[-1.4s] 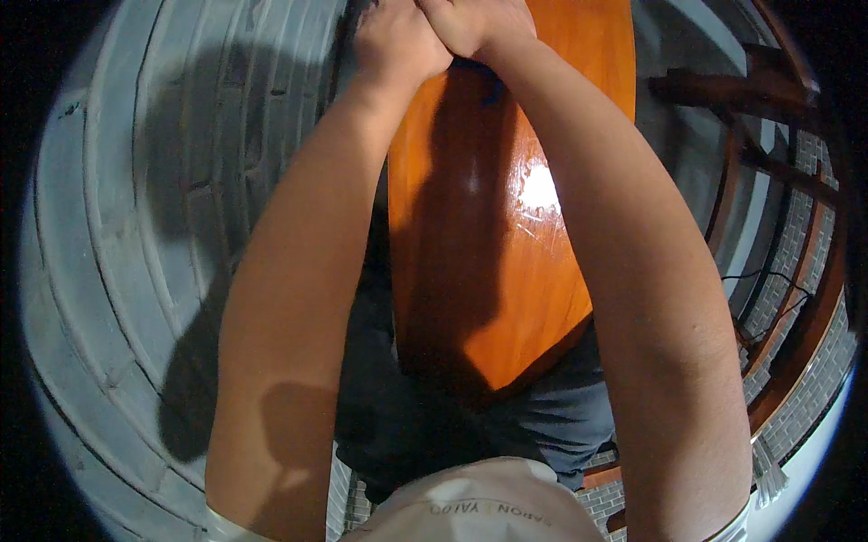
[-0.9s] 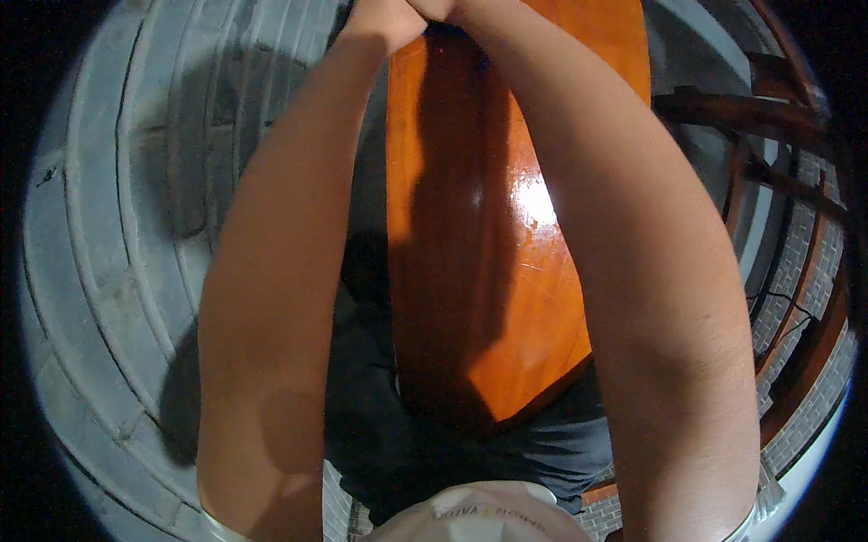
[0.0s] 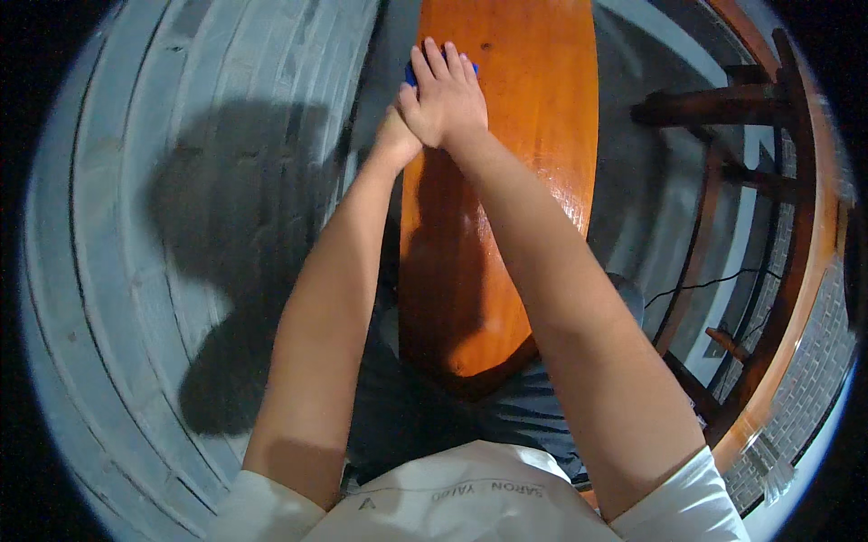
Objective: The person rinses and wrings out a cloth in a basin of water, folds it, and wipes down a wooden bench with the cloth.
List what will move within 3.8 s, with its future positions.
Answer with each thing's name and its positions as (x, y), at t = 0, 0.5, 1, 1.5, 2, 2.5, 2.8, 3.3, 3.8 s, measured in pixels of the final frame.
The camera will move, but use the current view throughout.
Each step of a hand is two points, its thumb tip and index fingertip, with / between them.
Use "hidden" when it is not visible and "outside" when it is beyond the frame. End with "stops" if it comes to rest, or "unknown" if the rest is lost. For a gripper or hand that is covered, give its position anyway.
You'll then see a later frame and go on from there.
blue cloth: (442, 81) (462, 180) (446, 281) (472, 194) (452, 74) (456, 25) (458, 2) (458, 31) (493, 121)
left hand: (451, 101)/(440, 95) (468, 214)/(448, 200) (458, 311)/(443, 285) (471, 228)/(460, 207) (462, 97)/(451, 84) outside outside outside (505, 139)/(479, 125)
right hand: (416, 86)/(431, 47) (437, 202)/(449, 147) (430, 301)/(439, 244) (432, 215)/(447, 159) (413, 78)/(430, 39) outside outside outside (473, 125)/(483, 83)

